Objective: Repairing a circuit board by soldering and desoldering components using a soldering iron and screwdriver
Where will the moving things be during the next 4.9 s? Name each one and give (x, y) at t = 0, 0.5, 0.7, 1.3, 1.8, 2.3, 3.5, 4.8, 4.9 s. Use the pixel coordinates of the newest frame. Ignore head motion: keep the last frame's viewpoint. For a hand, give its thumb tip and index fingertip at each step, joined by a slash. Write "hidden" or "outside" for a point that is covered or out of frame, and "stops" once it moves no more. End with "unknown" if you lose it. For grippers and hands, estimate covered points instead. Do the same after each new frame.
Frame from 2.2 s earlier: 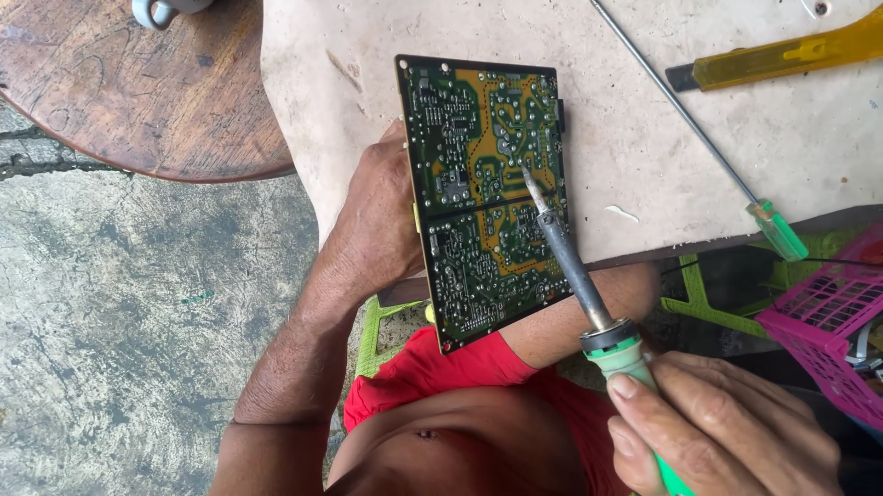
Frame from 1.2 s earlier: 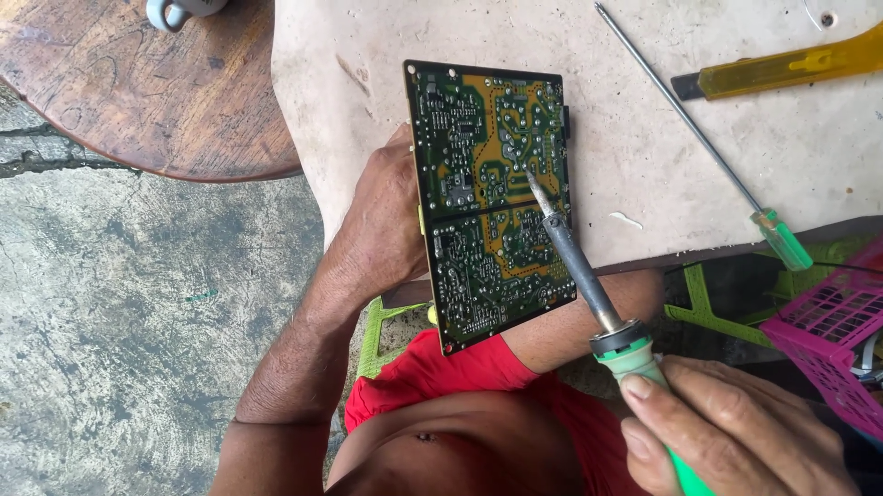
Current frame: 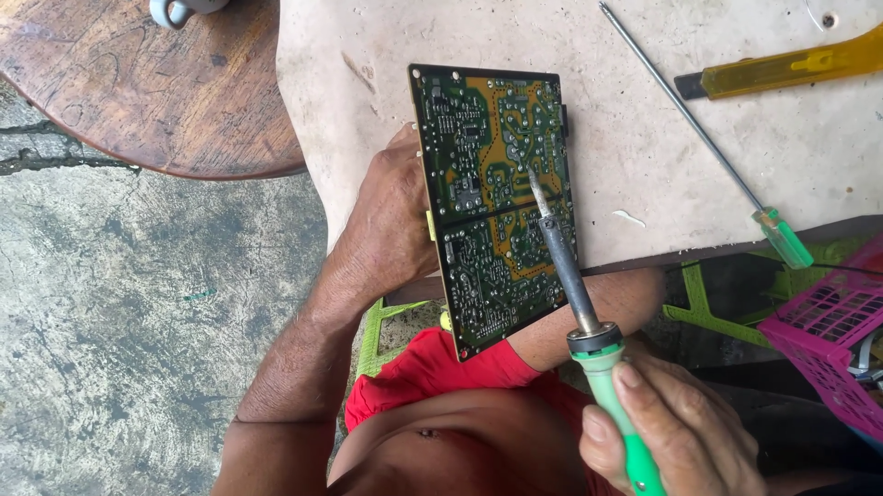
large green and orange circuit board: (501, 204) (502, 203) (502, 202) (509, 203) (495, 157) (478, 181) (510, 188) (523, 190) (521, 189)
green-handled soldering iron: (595, 342) (601, 342) (601, 343) (662, 390) (666, 394) (641, 383) (576, 349) (577, 339) (576, 339)
left hand: (496, 211)/(502, 175) (499, 205)/(496, 184) (500, 208)/(498, 188) (518, 239)/(521, 188) (481, 155)/(488, 143) (314, 103)/(443, 140) (423, 147)/(465, 77) (433, 151)/(482, 120) (434, 150)/(483, 122)
right hand: (603, 410)/(626, 374) (608, 409)/(630, 371) (613, 414)/(635, 372) (699, 481)/(718, 427) (698, 494)/(721, 437) (673, 468)/(693, 419) (575, 414)/(607, 381) (594, 405)/(611, 359) (595, 405)/(610, 359)

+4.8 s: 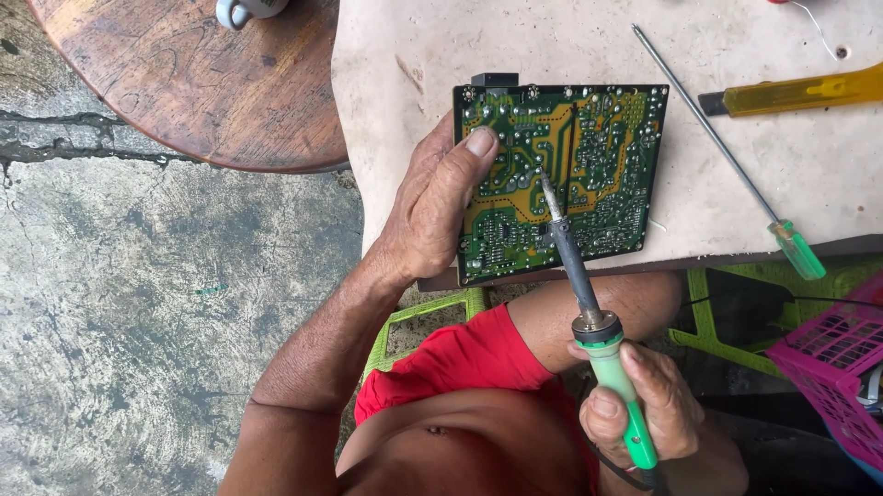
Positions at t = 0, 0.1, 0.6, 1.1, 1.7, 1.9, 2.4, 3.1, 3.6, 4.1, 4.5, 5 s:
green-handled soldering iron: (596, 329) (596, 330) (595, 329) (596, 328) (598, 331) (598, 331) (601, 331) (598, 327) (601, 335) (585, 341) (579, 346) (576, 340)
left hand: (483, 137)/(523, 116) (484, 137)/(524, 118) (483, 137)/(524, 115) (485, 140)/(527, 114) (486, 142)/(524, 115) (487, 141)/(526, 116) (486, 142)/(525, 108) (483, 141)/(520, 109) (486, 142)/(518, 105) (481, 145)/(513, 96) (479, 148)/(514, 103) (481, 147)/(510, 95)
right hand: (612, 392)/(628, 350) (612, 392)/(627, 350) (612, 394)/(626, 351) (613, 392)/(629, 351) (611, 395)/(628, 352) (612, 394)/(628, 351) (613, 392)/(628, 349) (613, 392)/(630, 348) (614, 399)/(636, 357) (581, 410)/(618, 373) (574, 411)/(605, 373) (573, 410)/(600, 369)

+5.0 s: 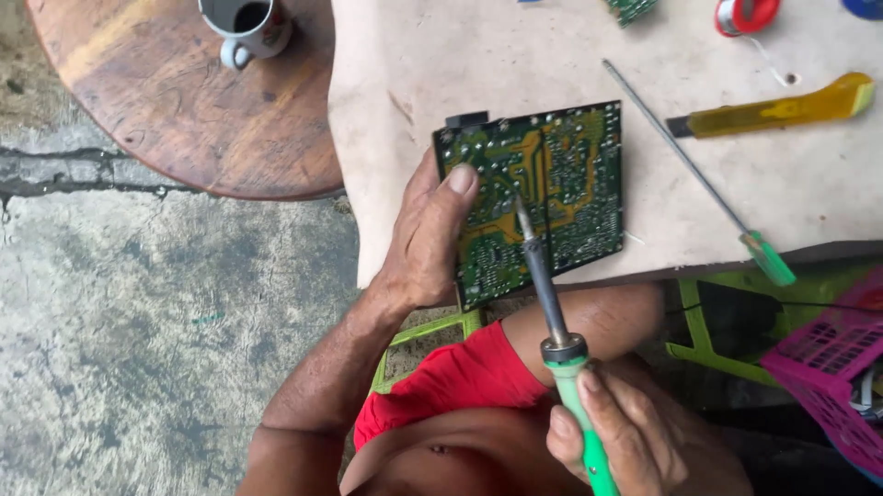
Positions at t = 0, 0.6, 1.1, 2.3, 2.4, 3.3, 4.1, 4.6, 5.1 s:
large green and orange circuit board: (534, 201) (524, 202) (528, 201) (539, 211) (541, 214) (544, 220) (547, 221) (514, 195) (505, 202)
green-handled soldering iron: (564, 353) (840, 105) (580, 343) (602, 337) (605, 338) (612, 338) (617, 341) (584, 351) (565, 345)
left hand: (464, 177)/(490, 130) (448, 165)/(481, 128) (446, 163)/(485, 145) (452, 166)/(499, 150) (453, 167)/(498, 153) (457, 168)/(506, 173) (463, 173)/(509, 162) (432, 177)/(459, 119) (425, 195)/(453, 128)
right hand: (565, 422)/(588, 380) (828, 173)/(854, 133) (592, 404)/(610, 369) (637, 400)/(636, 355) (638, 398)/(636, 354) (651, 400)/(649, 353) (645, 404)/(654, 359) (595, 412)/(610, 376) (568, 408)/(590, 373)

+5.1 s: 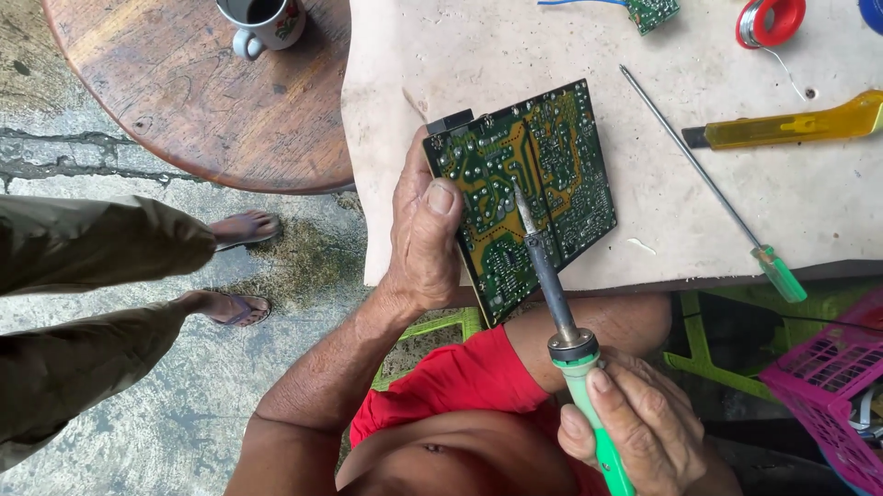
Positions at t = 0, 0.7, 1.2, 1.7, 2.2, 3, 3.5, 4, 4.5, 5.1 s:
large green and orange circuit board: (524, 200) (536, 208) (587, 220) (639, 234) (631, 231) (578, 217) (577, 217) (561, 215) (546, 208) (543, 202)
green-handled soldering iron: (574, 347) (573, 361) (595, 391) (620, 413) (612, 406) (594, 385) (599, 393) (591, 377) (589, 369) (595, 368)
left hand: (445, 188)/(473, 121) (464, 205)/(483, 136) (545, 267)/(532, 182) (639, 295)/(592, 181) (616, 283)/(572, 183) (530, 240)/(528, 161) (537, 245)/(527, 164) (513, 231)/(513, 154) (485, 212)/(498, 143) (478, 207)/(490, 138)
right hand: (574, 411)/(598, 378) (578, 425)/(598, 390) (594, 457)/(627, 423) (622, 472)/(646, 444) (610, 440)/(637, 428) (588, 454)/(621, 415) (591, 466)/(629, 421) (586, 442)/(614, 412) (597, 449)/(633, 395) (601, 435)/(628, 390)

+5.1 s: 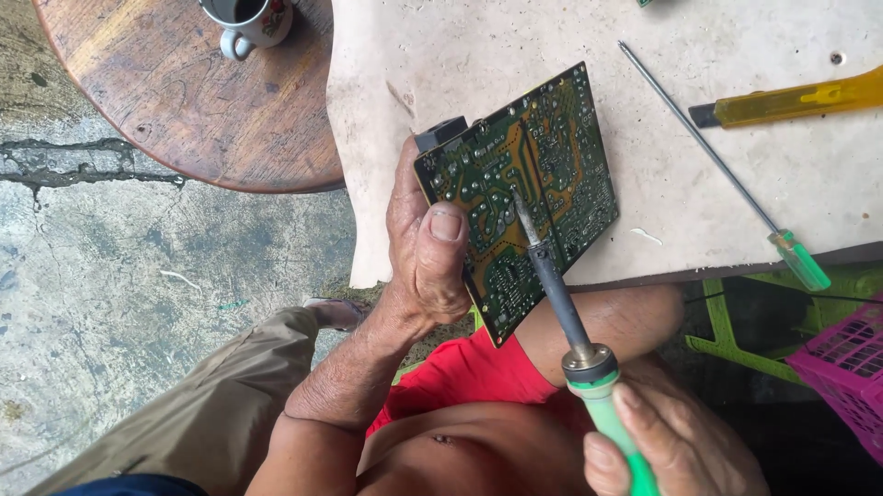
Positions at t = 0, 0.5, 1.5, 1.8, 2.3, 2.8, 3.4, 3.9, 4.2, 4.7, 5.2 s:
large green and orange circuit board: (521, 198) (527, 199) (529, 201) (531, 197) (522, 179) (515, 168) (514, 168) (519, 169) (519, 169) (488, 174) (562, 178)
green-handled soldering iron: (590, 366) (608, 374) (637, 379) (639, 371) (630, 349) (596, 307) (607, 303) (601, 293) (610, 288) (726, 327) outside
left hand: (447, 209)/(467, 131) (455, 225)/(475, 144) (465, 231)/(483, 150) (458, 216)/(483, 146) (431, 162)/(467, 109) (419, 124)/(469, 116) (413, 129)/(467, 120) (418, 129)/(471, 120) (417, 129)/(470, 125) (395, 138)/(412, 123) (508, 110)/(467, 87)
right hand: (598, 435)/(625, 389) (610, 438)/(631, 406) (647, 450)/(671, 406) (650, 435)/(658, 407) (637, 414)/(667, 372) (616, 369)/(632, 325) (643, 369)/(646, 321) (634, 360)/(641, 313) (653, 352)/(654, 304) (750, 397)/(786, 384) outside

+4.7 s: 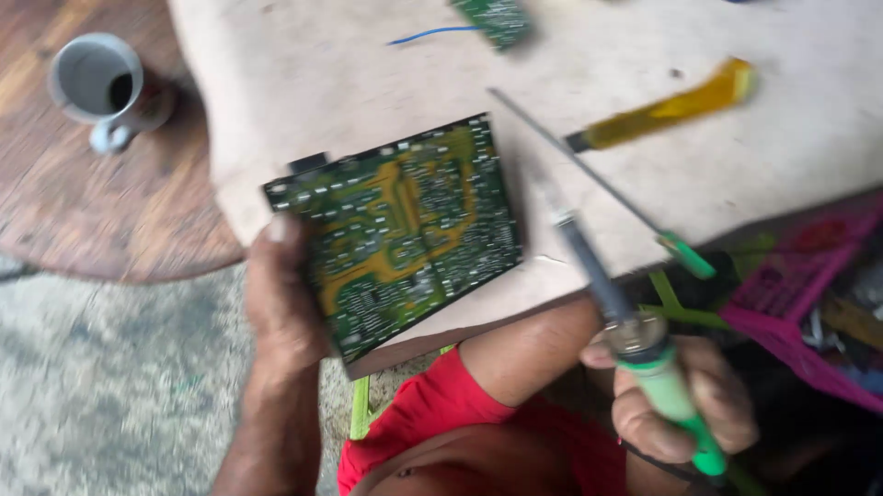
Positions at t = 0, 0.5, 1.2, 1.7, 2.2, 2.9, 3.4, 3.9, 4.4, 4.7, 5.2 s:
large green and orange circuit board: (400, 231) (467, 228) (473, 234) (473, 234) (473, 234) (523, 161) (565, 123) (564, 119) (561, 120) (535, 103) (485, 148)
green-handled soldering iron: (637, 339) (802, 350) (829, 386) (852, 421) (697, 361) (650, 216) (713, 168) (710, 142) (710, 133) (690, 119) (597, 138)
left hand: (293, 223)/(313, 199) (386, 194)/(360, 155) (511, 115)/(489, 59) (469, 240)/(443, 92) (408, 376)/(361, 193) (536, 289)/(456, 93) (521, 146)/(468, 48) (523, 134)/(461, 24) (501, 136)/(454, 33) (495, 131)/(429, 33) (440, 178)/(380, 83)
right hand: (669, 402)/(693, 386) (798, 452)/(835, 403) (806, 473)/(848, 433) (865, 483)/(865, 463) (726, 471)/(739, 402) (594, 261)/(628, 264) (654, 224)/(702, 221) (651, 209)/(710, 193) (652, 204)/(711, 184) (631, 180)/(683, 168) (559, 157)/(592, 133)

